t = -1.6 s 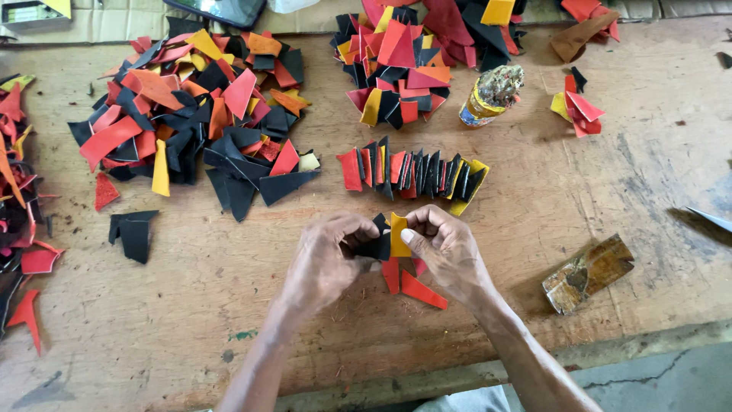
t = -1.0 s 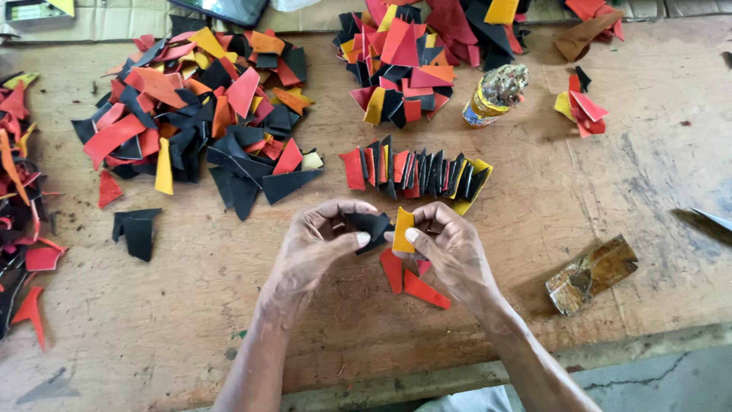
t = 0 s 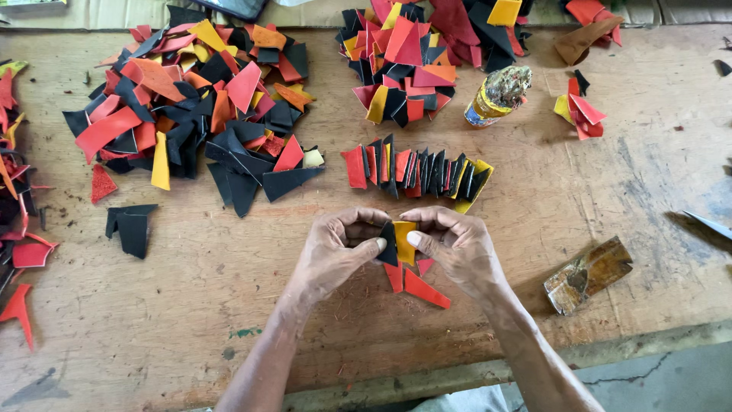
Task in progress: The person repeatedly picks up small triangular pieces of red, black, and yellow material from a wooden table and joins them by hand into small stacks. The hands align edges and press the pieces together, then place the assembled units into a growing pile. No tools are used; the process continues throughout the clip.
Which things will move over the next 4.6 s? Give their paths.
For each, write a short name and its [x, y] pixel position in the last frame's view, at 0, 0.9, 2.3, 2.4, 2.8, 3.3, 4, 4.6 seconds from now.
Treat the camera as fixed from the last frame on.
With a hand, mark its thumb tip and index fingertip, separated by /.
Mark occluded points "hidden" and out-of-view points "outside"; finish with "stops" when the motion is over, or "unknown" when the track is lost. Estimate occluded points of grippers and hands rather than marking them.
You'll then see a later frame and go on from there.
black triangular leather piece: [388, 243] [387, 241] [381, 220] [380, 220] [379, 220] [382, 220] [383, 231] [387, 237]
long yellow leather piece: [405, 241] [403, 242] [403, 220] [402, 220] [400, 221] [405, 219] [399, 234] [404, 239]
left hand: [380, 245]/[385, 221] [384, 242]/[386, 218] [386, 240]/[381, 200] [385, 241]/[379, 199] [386, 242]/[373, 190] [385, 236]/[385, 206] stops
right hand: [411, 238]/[408, 217] [409, 238]/[406, 218] [405, 233]/[406, 198] [404, 232]/[407, 197] [401, 231]/[407, 202] [407, 229]/[409, 207] [404, 238]/[403, 223] [405, 239]/[405, 224]

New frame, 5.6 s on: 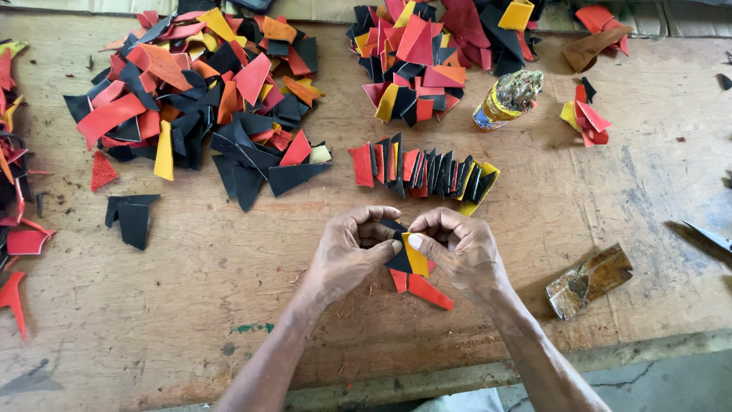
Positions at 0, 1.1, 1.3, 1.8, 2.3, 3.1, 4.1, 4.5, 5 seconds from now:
black triangular leather piece: [399, 256] [400, 269] [410, 252] [404, 247] [403, 258] [415, 273] [421, 68] stops
long yellow leather piece: [415, 255] [416, 270] [430, 251] [417, 238] [417, 245] [423, 253] [404, 65] stops
small yellow leather piece: hidden hidden hidden hidden hidden [370, 232] hidden hidden [385, 236]
short orange-red leather piece: [399, 280] [399, 280] [399, 280] [399, 280] [399, 280] [399, 280] [420, 255] [422, 260] [415, 253]
crimson triangular leather piece: [431, 267] [431, 267] [431, 267] hidden hidden hidden [429, 243] [438, 248] [436, 249]
left hand: [396, 247]/[396, 215] [395, 248]/[401, 225] [405, 245]/[409, 229] [404, 253]/[405, 235] [402, 240]/[407, 243] [350, 201]/[351, 193] [385, 239]/[381, 228] [381, 254]/[382, 230] [367, 228]/[378, 211]
right hand: [413, 239]/[414, 231] [412, 251]/[411, 243] [423, 233]/[421, 225] [423, 249]/[418, 241] [417, 245]/[415, 247] [425, 261]/[424, 260] [417, 253]/[428, 245] [418, 253]/[418, 235] [410, 253]/[404, 242]

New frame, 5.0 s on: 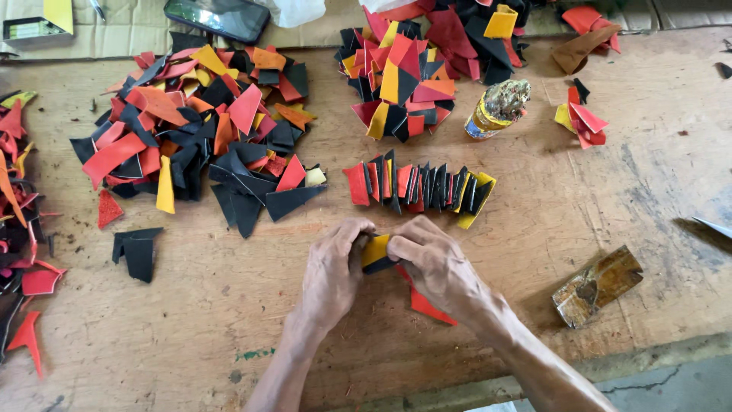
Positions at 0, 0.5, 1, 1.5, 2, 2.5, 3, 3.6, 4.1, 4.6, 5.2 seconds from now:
large black leather piece: [381, 263] [424, 225] [423, 226] [428, 223] [429, 221] [432, 221] [428, 228] [413, 245] [407, 244] stops
long red leather strip: [430, 307] [430, 307] [430, 307] [430, 307] [430, 307] [432, 306] [391, 252] [386, 248] [386, 248] [384, 248] [387, 253]
small yellow leather piece: [375, 250] [382, 246] [372, 255] [345, 235] [338, 227] stops
left hand: [360, 241]/[370, 224] [357, 260]/[367, 238] [367, 260]/[359, 250] [355, 244]/[335, 218] [402, 291]/[412, 282] [416, 310]/[420, 299] [394, 254]/[386, 227] [383, 243]/[386, 223] [385, 243]/[385, 227] [384, 243]/[386, 225] [388, 243]/[392, 231]
right hand: [406, 263]/[398, 253] [435, 229]/[436, 216] [441, 223]/[434, 216] [438, 238]/[433, 210] [437, 239]/[436, 207] [439, 238]/[438, 207] [438, 239]/[434, 213] [423, 252]/[420, 229] [411, 253]/[409, 230] stops

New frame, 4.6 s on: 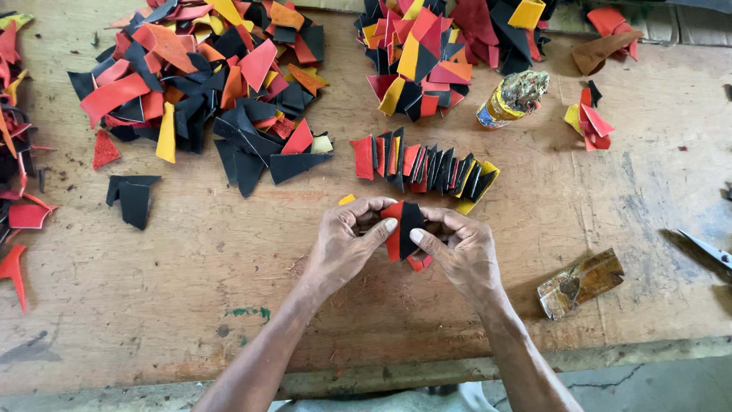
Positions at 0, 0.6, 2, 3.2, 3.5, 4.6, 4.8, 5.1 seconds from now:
large black leather piece: [411, 228] [413, 232] [411, 246] [421, 233] [415, 230] [421, 216] stops
long red leather strip: [392, 229] [394, 234] [392, 246] [400, 231] [396, 229] [400, 215] stops
right hand: [415, 237]/[415, 213] [414, 236]/[414, 217] [412, 236]/[409, 236] [421, 235]/[419, 224] [417, 237]/[417, 222] [420, 238]/[419, 221] [420, 238]/[415, 221] [420, 240]/[413, 223]

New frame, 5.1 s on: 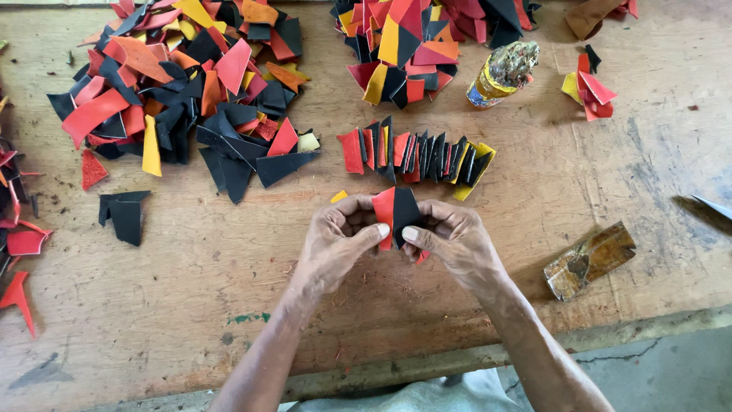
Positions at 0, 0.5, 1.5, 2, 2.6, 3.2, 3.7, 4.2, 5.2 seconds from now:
large black leather piece: [406, 214] [406, 217] [404, 216] [411, 203] [412, 201] [413, 198] [419, 197] [419, 202] [414, 240]
long red leather strip: [383, 214] [384, 217] [383, 216] [390, 203] [390, 199] [389, 196] [397, 194] [397, 197] [398, 226]
left hand: [385, 228]/[386, 209] [385, 230]/[386, 218] [385, 226]/[385, 211] [386, 227]/[386, 198] [391, 228]/[391, 199] [389, 227]/[389, 201] [391, 227]/[394, 201] [394, 227]/[396, 207] [398, 226]/[396, 222]
right hand: [408, 234]/[401, 217] [409, 233]/[397, 216] [404, 234]/[400, 220] [405, 234]/[407, 214] [404, 228]/[405, 215] [406, 226]/[409, 214] [416, 223]/[410, 209] [407, 224]/[411, 216] [422, 219]/[423, 215]

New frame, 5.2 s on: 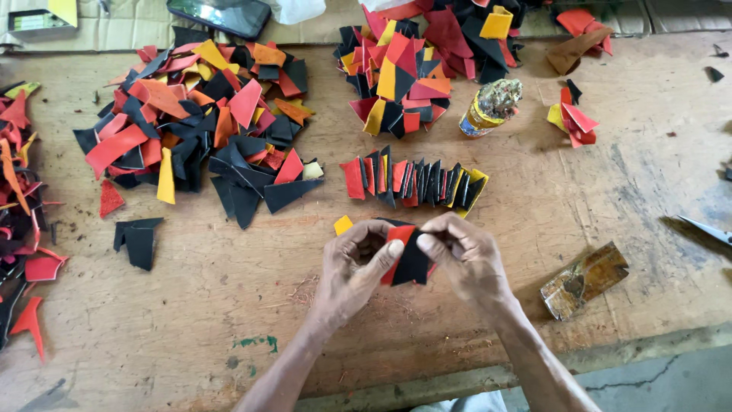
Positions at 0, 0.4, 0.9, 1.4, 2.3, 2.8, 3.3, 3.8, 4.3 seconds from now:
large black leather piece: [413, 260] [412, 256] [425, 268] [413, 187] [347, 79] stops
long red leather strip: [397, 247] [395, 241] [406, 254] [411, 161] [346, 97] stops
small yellow leather piece: [343, 225] [343, 225] [343, 225] [343, 225] [343, 225] [343, 225] [343, 225] [343, 225] [376, 255]
short orange-red leather piece: [415, 273] [415, 273] [415, 273] [415, 273] [412, 258] [370, 238] [358, 246] stops
crimson triangular leather piece: [425, 268] [425, 268] [425, 268] [425, 268] [432, 253] [439, 253] [435, 254] [433, 254] [453, 251]
left hand: [397, 247]/[395, 243] [405, 255]/[405, 239] [411, 286]/[416, 250] [351, 220]/[349, 213] [386, 241]/[382, 221] [355, 227]/[357, 219] [350, 225]/[353, 230] [361, 242]/[360, 230] [360, 237]/[356, 230]
right hand: [420, 239]/[421, 236] [414, 239]/[415, 236] [422, 238]/[421, 240] [447, 187]/[439, 175] [427, 259]/[425, 235] [431, 254]/[430, 233] [437, 249]/[433, 231] [428, 252]/[432, 229] [385, 268]/[396, 262]

